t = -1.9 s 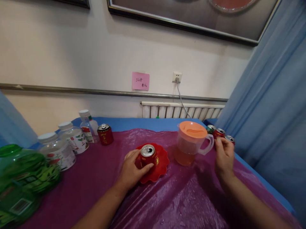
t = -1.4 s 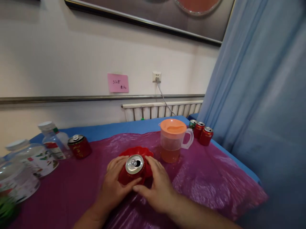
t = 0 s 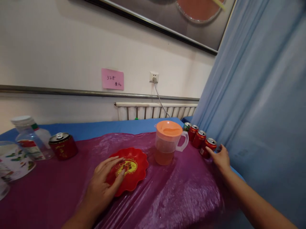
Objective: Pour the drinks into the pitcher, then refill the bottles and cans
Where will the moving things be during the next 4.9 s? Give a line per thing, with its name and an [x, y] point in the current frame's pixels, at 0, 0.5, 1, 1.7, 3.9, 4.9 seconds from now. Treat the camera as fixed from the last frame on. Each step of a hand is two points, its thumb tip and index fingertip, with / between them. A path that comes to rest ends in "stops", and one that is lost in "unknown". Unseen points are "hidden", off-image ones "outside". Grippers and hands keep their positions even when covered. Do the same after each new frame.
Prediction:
dark red can with black rim: [63, 146] [63, 146] [63, 146] [63, 146] [101, 162] [112, 164]
left hand: [122, 171]/[123, 161] [117, 175]/[118, 166] [98, 166]/[98, 159] [96, 156]/[95, 155] [114, 162]/[106, 155] [120, 169]/[111, 156]
right hand: [208, 146]/[217, 145] outside outside outside [157, 219]/[153, 214] unknown

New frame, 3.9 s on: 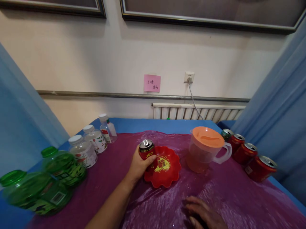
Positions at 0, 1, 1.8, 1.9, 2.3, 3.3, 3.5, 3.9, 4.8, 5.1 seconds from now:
dark red can with black rim: [147, 151] [153, 154] [156, 157] [157, 157] [159, 161] [161, 162] stops
clear pitcher with orange lid: [203, 149] [203, 149] [201, 148] [200, 151] [197, 152] [194, 153] stops
left hand: [156, 154]/[148, 146] [159, 160]/[151, 147] [161, 163]/[155, 149] [161, 164]/[156, 149] [164, 169]/[159, 153] [166, 173]/[161, 156] stops

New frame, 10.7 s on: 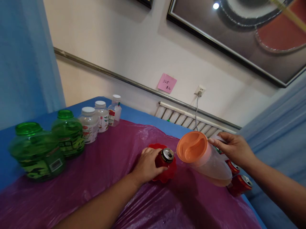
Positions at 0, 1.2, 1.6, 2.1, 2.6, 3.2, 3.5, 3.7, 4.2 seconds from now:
dark red can with black rim: [165, 158] [165, 158] [165, 158] [163, 158] [168, 158] [229, 188] [257, 202] [254, 201] [254, 204]
clear pitcher with orange lid: [204, 158] [198, 160] [196, 150] [198, 148] [206, 147] stops
left hand: [166, 171]/[165, 153] [165, 170]/[165, 152] [166, 166]/[166, 150] [165, 164]/[164, 149] [168, 164]/[166, 145] [171, 162]/[171, 147] [172, 160]/[173, 147] [171, 158]/[173, 147] [163, 154]/[162, 140]
right hand: [208, 139]/[221, 148] [206, 143]/[214, 153] [214, 138]/[216, 149] [218, 146]/[214, 152] [164, 175]/[178, 149] [225, 187]/[232, 180] [253, 193]/[264, 198] [251, 192]/[260, 196] [177, 221]/[172, 199]

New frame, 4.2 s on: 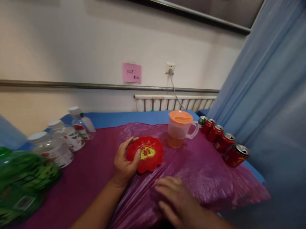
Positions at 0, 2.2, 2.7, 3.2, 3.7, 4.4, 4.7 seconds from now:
clear pitcher with orange lid: [179, 129] [179, 129] [179, 129] [179, 129] [176, 129] [174, 131] [168, 127]
green plastic bottle: [14, 194] outside [109, 151] [135, 145] [141, 146] [144, 147] [146, 148]
left hand: [138, 151]/[131, 139] [6, 204]/outside [120, 153]/[109, 147] [139, 146]/[132, 139] [142, 151]/[135, 142] [143, 154]/[137, 142] [144, 156]/[139, 143]
right hand: [163, 205]/[154, 189] [182, 195]/[177, 192] [183, 193]/[178, 193] [193, 175]/[193, 162] [190, 128]/[191, 131] [190, 113]/[194, 120] [183, 102]/[192, 110]

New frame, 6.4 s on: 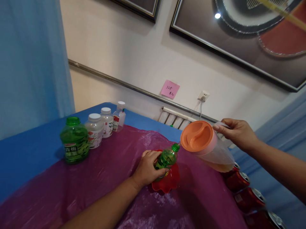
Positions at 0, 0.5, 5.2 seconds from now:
right hand: [211, 126]/[221, 134] [213, 126]/[224, 134] [215, 125]/[229, 133]

